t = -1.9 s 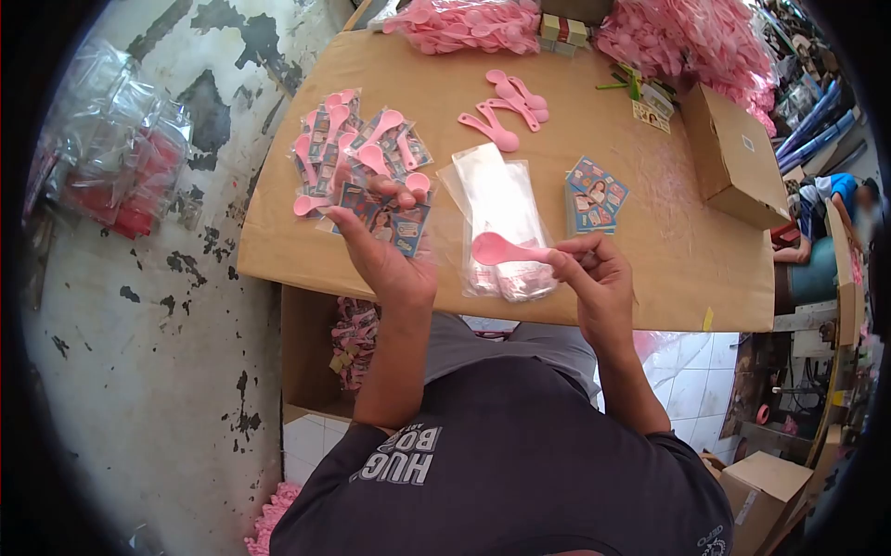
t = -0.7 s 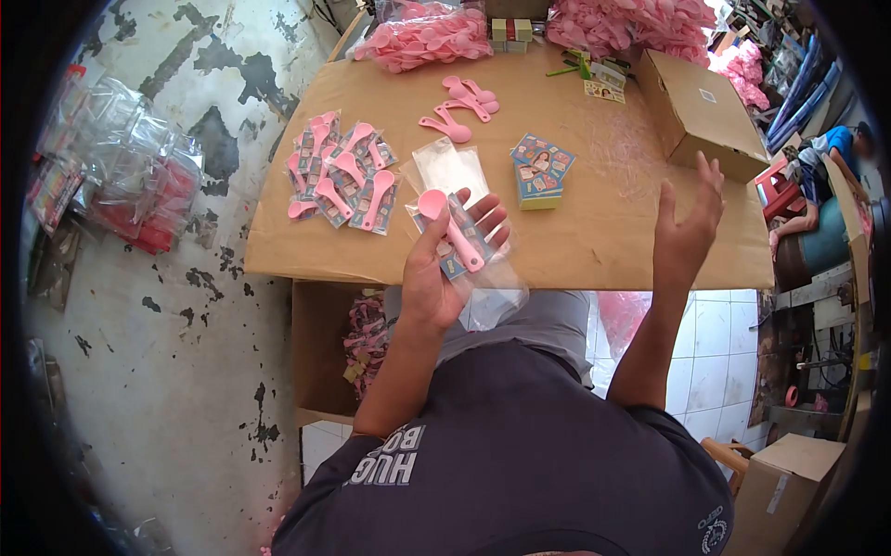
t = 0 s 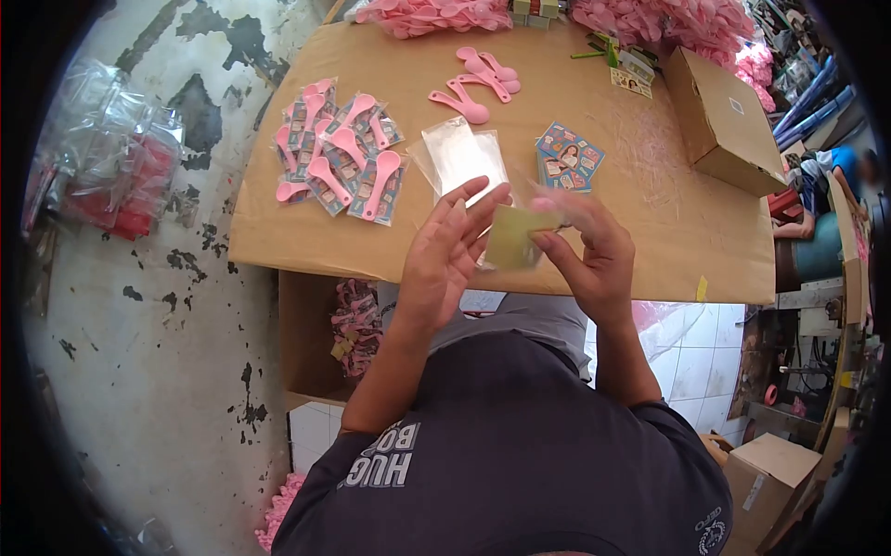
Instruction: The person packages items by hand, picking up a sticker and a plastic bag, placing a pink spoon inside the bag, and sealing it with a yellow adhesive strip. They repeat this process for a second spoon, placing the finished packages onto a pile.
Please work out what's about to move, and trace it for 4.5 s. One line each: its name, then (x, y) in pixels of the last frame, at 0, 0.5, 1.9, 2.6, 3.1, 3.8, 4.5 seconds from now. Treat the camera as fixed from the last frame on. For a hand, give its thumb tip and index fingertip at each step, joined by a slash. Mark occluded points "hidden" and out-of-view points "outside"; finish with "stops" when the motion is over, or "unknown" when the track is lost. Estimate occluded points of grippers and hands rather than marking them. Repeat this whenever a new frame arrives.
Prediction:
pink plastic spoon: (543, 206) (506, 226) (508, 229) (507, 238) (444, 206) (373, 172) (373, 172)
clear bag with blue sticker card: (518, 236) (495, 259) (505, 264) (507, 274) (458, 210) (376, 185) (376, 185)
clear plastic bag: (457, 153) (457, 153) (457, 153) (457, 153) (457, 153) (462, 196) (450, 205)
left hand: (452, 204)/(482, 178) (501, 226)/(494, 175) (491, 223)/(500, 207) (473, 244)/(476, 235) (440, 218)/(431, 190) (420, 217)/(430, 198) (440, 199)/(457, 196)
right hand: (537, 235)/(544, 193) (542, 197)/(548, 165) (530, 227)/(523, 215) (548, 240)/(532, 241) (520, 239)/(524, 203) (493, 220)/(497, 213) (579, 154)/(600, 135)

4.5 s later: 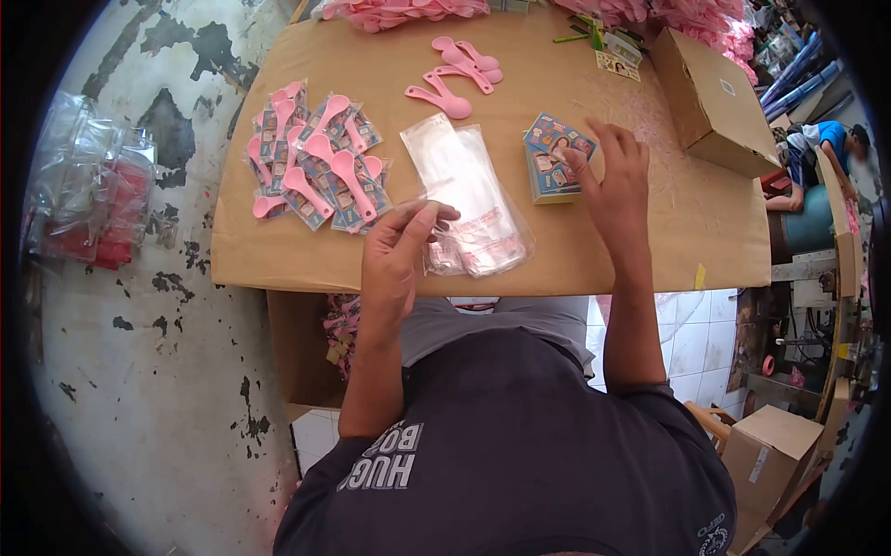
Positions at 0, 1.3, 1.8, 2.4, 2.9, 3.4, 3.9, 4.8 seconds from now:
pink plastic spoon: (468, 68) (468, 68) (468, 68) (468, 68) (468, 68) (468, 68) (468, 68) (502, 181)
clear plastic bag: (439, 215) (462, 226) (485, 231) (490, 238) (459, 252) (420, 245) (366, 238) (375, 236)
blue sticker card: (560, 146) (491, 233) (478, 213) (484, 229) (451, 244) (412, 234) (364, 232) (371, 232)
left hand: (426, 208)/(445, 204) (455, 203)/(459, 182) (488, 222)/(489, 202) (471, 210)/(446, 155) (453, 220)/(442, 160) (414, 210)/(432, 177) (345, 211)/(361, 193) (348, 217)/(370, 197)
right hand: (571, 148)/(594, 126) (520, 233)/(515, 229) (515, 226)/(522, 225) (510, 229)/(511, 229) (477, 246)/(498, 250) (464, 250)/(477, 217) (450, 99)/(454, 88) (525, 201)/(516, 181)

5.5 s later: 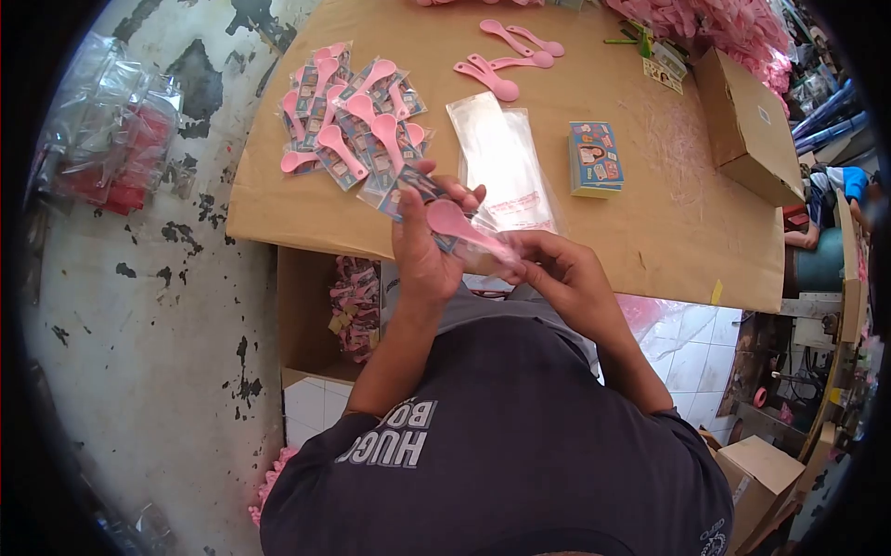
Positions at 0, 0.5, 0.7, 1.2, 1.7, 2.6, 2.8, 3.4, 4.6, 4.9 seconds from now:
pink plastic spoon: (469, 234) (460, 206) (443, 193) (517, 221) (518, 208) hidden hidden (508, 215) (515, 225) (475, 196)
clear plastic bag: (432, 215) (469, 223) (454, 211) (539, 245) (515, 240) (541, 256) (535, 258) (501, 248) (517, 255) (488, 214)
blue sticker card: (422, 207) (463, 215) (450, 204) (516, 234) (514, 245) (537, 266) (530, 268) (501, 249) (517, 257) (488, 214)
left hand: (397, 188)/(430, 159) (451, 190)/(480, 175) (438, 172)/(470, 155) (467, 176)/(511, 165) (520, 224)/(522, 182) (541, 260)/(544, 190) (533, 262)/(541, 207) (497, 222)/(507, 201) (510, 259)/(510, 221) (480, 239)/(479, 192)
right hand: (515, 260)/(503, 240) (506, 249)/(521, 227) (548, 236)/(543, 206) (532, 248)/(526, 216) (551, 213)/(577, 166) (578, 195)/(581, 182) (617, 178)/(624, 168) (542, 224)/(530, 218) (534, 245)/(560, 196) (522, 257)/(543, 206)

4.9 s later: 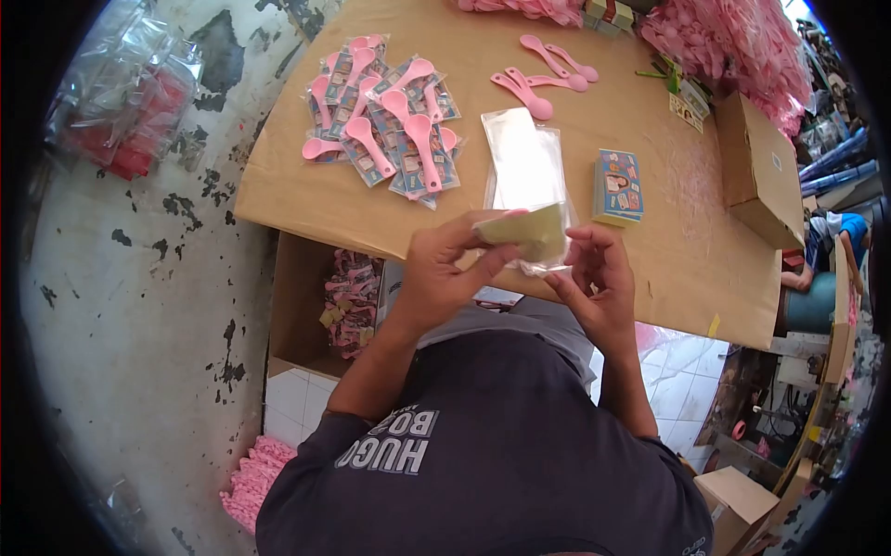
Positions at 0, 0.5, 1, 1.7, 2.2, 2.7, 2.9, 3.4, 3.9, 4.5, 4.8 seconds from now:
pink plastic spoon: (517, 213) (416, 143) stops
clear plastic bag: (526, 232) (421, 161) stops
blue sticker card: (526, 232) (421, 161) stops
left hand: (514, 255)/(518, 209) (410, 183)/(430, 125) (396, 199)/(404, 147) (414, 197)/(423, 159) (589, 239)/(598, 182) (663, 335)/(692, 281) (650, 214)/(676, 196) (679, 220)/(704, 176) (633, 416)/(666, 381) (423, 508)/(458, 514) (416, 465)/(448, 477)

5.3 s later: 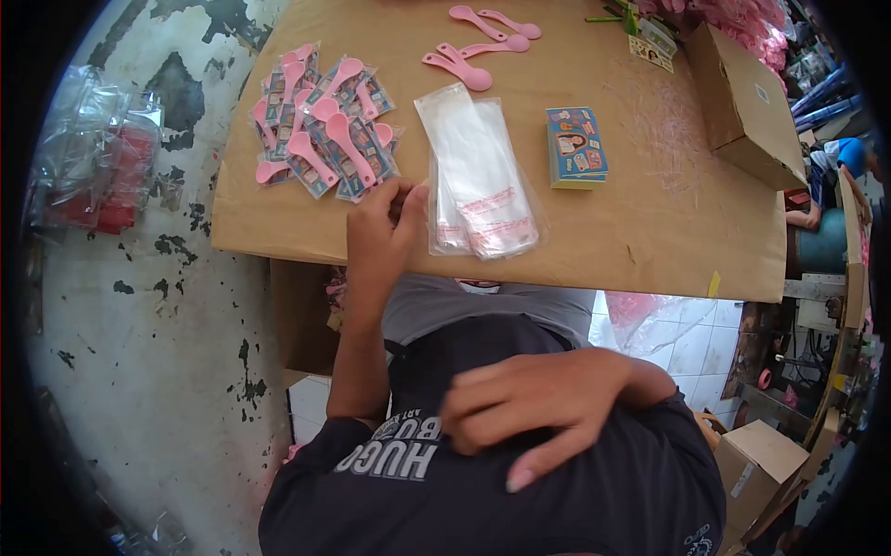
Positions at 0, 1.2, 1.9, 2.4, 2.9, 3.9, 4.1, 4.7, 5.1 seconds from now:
clear plastic bag: (471, 174) (403, 152) (423, 193) (446, 232) (470, 243) (437, 230) (444, 238) (488, 256) (487, 262)
blue sticker card: (576, 142) (629, 129) (539, 205) (534, 239) (542, 243) (515, 247) (512, 239) (505, 253) (501, 255)
left hand: (426, 185)/(422, 188) (421, 169)/(417, 170) (425, 169)/(426, 162) (451, 199)/(446, 190) (476, 210)/(476, 201) (447, 202)/(458, 182) (451, 208)/(463, 188) (509, 229)/(517, 211) (517, 244)/(522, 205)
right hand: (516, 484)/(487, 444) (640, 130)/(631, 125) (547, 209)/(541, 205) (540, 246)/(534, 244) (546, 252)/(541, 246) (523, 253)/(518, 248) (521, 245)/(515, 238) (537, 255)/(536, 246) (524, 248)/(516, 226)

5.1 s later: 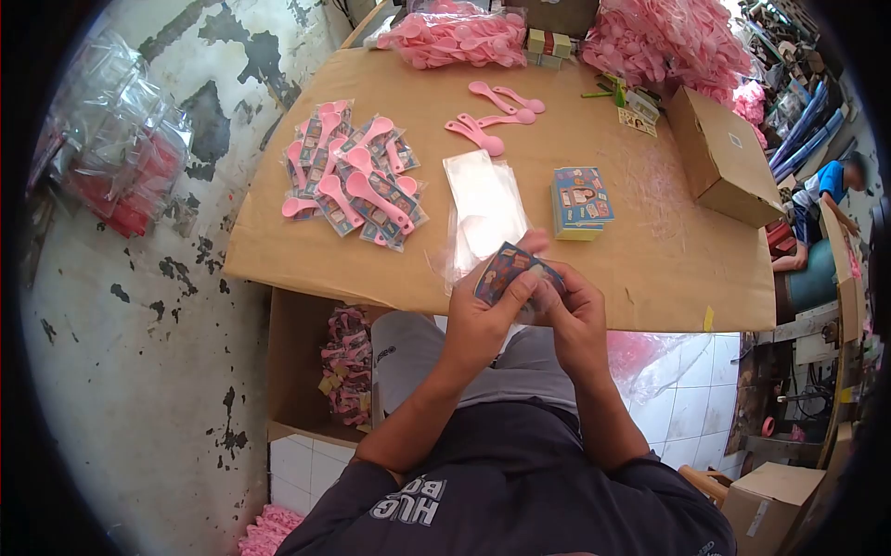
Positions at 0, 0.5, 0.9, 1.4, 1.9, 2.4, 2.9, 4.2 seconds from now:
clear plastic bag: (510, 278) (492, 303) (512, 303) (529, 297) (535, 275) (518, 289) (476, 286) (403, 263)
blue sticker card: (518, 281) (505, 306) (532, 307) (543, 300) (532, 272) (507, 283) (466, 280) (391, 253)
left hand: (533, 269)/(535, 239) (468, 260)/(464, 210) (498, 276)/(501, 230) (503, 266)/(517, 228) (539, 264)/(542, 230) (491, 249)/(472, 194) (460, 251)/(461, 209) (387, 227)/(402, 214)
right hand: (538, 275)/(529, 260) (518, 301)/(519, 304) (547, 305)/(549, 302) (563, 303)/(564, 307) (557, 280)/(557, 277) (535, 291)/(537, 291) (500, 290)/(512, 295) (463, 130)/(447, 107)

